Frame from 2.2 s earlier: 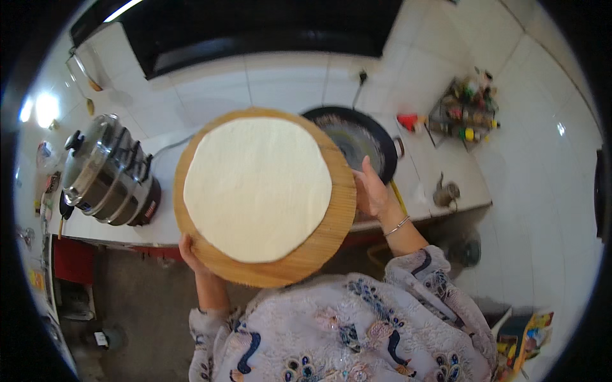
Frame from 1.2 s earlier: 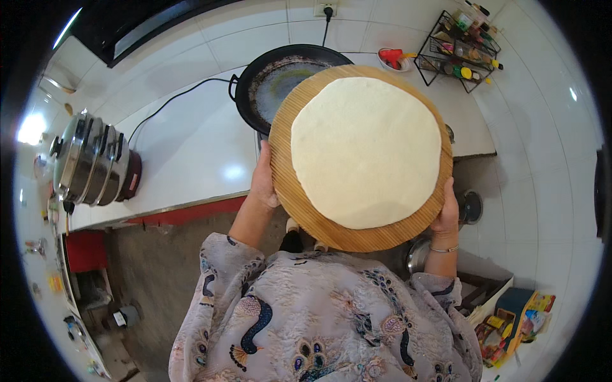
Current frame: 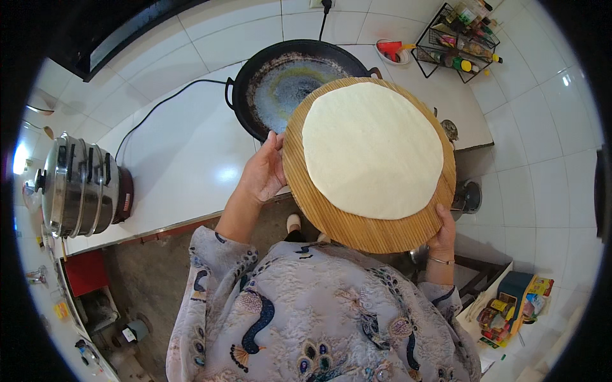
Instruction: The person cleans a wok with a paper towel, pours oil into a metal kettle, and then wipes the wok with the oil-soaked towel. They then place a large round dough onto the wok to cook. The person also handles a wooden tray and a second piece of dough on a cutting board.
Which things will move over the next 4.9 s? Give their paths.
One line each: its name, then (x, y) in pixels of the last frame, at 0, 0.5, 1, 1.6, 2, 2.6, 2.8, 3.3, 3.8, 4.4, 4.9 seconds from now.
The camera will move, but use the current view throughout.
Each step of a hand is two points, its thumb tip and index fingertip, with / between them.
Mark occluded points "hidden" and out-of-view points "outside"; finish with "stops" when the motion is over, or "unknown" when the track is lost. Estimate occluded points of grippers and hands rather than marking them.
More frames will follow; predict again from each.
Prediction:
round wooden tray: (369, 165) (348, 137) (342, 135) (335, 119) (342, 123) (386, 167) (435, 184) (446, 139) (460, 137) (468, 153) (463, 151)
large round dough sheet: (372, 151) (349, 120) (337, 111) (297, 75) (300, 77) (302, 89) (309, 93) (306, 95) stops
left hand: (267, 129)/(296, 129) (293, 128)/(293, 98) (368, 151)/(371, 122) (328, 89)/(328, 76) (331, 94)/(332, 83) (333, 74)/(344, 89) (310, 42)/(318, 48) (307, 108)/(305, 86) (325, 90)/(324, 67) (319, 86)/(315, 66) (272, 100)/(270, 89)
right hand: (438, 201)/(428, 187) (417, 175)/(405, 162) (408, 168)/(399, 154) (405, 133)/(393, 123) (414, 137)/(402, 128) (464, 196)/(455, 185) (499, 235)/(492, 219) (482, 197)/(478, 186) (488, 197)/(485, 186) (491, 211)/(488, 201) (488, 209)/(485, 199)

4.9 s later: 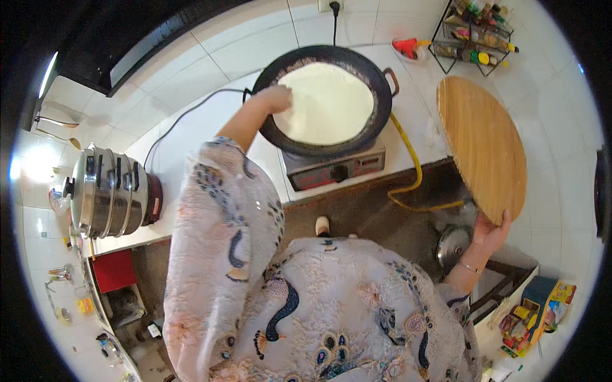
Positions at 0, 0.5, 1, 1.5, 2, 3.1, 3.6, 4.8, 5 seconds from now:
round wooden tray: (482, 150) (488, 159) (478, 165) (475, 178) (405, 256) (243, 260) (319, 298) outside outside
left hand: (291, 107)/(289, 96) (314, 130)/(318, 119) (335, 122)/(344, 104) (353, 141)/(357, 128) (352, 241)/(356, 244) (204, 264)/(210, 257) (260, 265)/(274, 263) outside outside
right hand: (508, 211)/(506, 201) (512, 221)/(511, 208) (504, 224)/(502, 211) (506, 235)/(500, 222) (443, 286)/(440, 275) (268, 270)/(269, 261) (327, 339)/(327, 326) outside outside

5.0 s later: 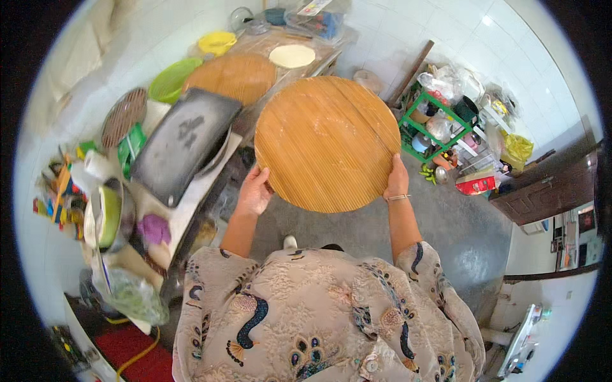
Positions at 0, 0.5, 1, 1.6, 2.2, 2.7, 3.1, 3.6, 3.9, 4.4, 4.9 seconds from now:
round wooden tray: (327, 144) (325, 102) (264, 80) (247, 88) stops
second round dough sheet: (292, 56) (292, 56) (292, 56) (292, 56) (292, 56) (292, 56) (291, 57) (287, 51) (284, 60) (272, 42) (254, 46)
wooden rolling pin: hidden (291, 39) (291, 39) (291, 39) (288, 38) (289, 49) (292, 51) (288, 52) hidden hidden hidden
left hand: (266, 170)/(272, 163) (283, 111)/(286, 110) (245, 99)/(239, 98) (240, 116)/(230, 123) (293, 83)/(286, 88) (292, 80)/(295, 81) (296, 78)/(295, 81) (292, 59)/(288, 63) (298, 73)/(296, 77) (284, 94)/(283, 96) (279, 96)/(279, 102)
right hand: (395, 156)/(384, 151) (375, 103)/(367, 106) (303, 70)/(299, 76) (278, 72)/(282, 79) (296, 51)/(296, 49) (303, 60)/(299, 59) (304, 60)/(299, 59) (300, 60)/(295, 61) (297, 62)/(295, 66) (276, 34)/(273, 40) (268, 56)/(259, 54)

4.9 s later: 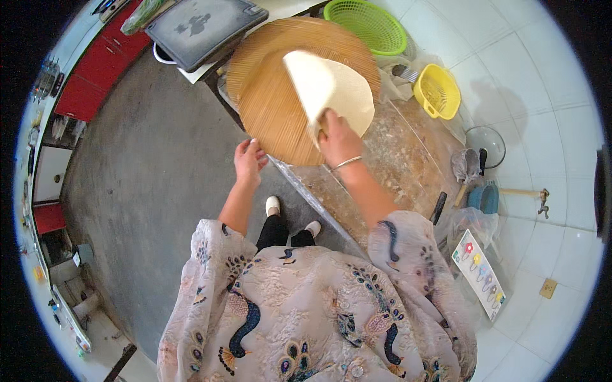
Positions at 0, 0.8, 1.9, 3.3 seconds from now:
round wooden tray: (298, 107) (303, 109) (305, 107) (169, 160)
second round dough sheet: (331, 95) (308, 108) (309, 108) (139, 172)
left hand: (254, 142)/(252, 143) (256, 124)/(249, 123) (238, 119)/(246, 125) (109, 217)/(115, 209)
right hand: (329, 130)/(335, 115) (409, 228)/(418, 228) (379, 112)/(367, 125) (248, 132)/(240, 134)

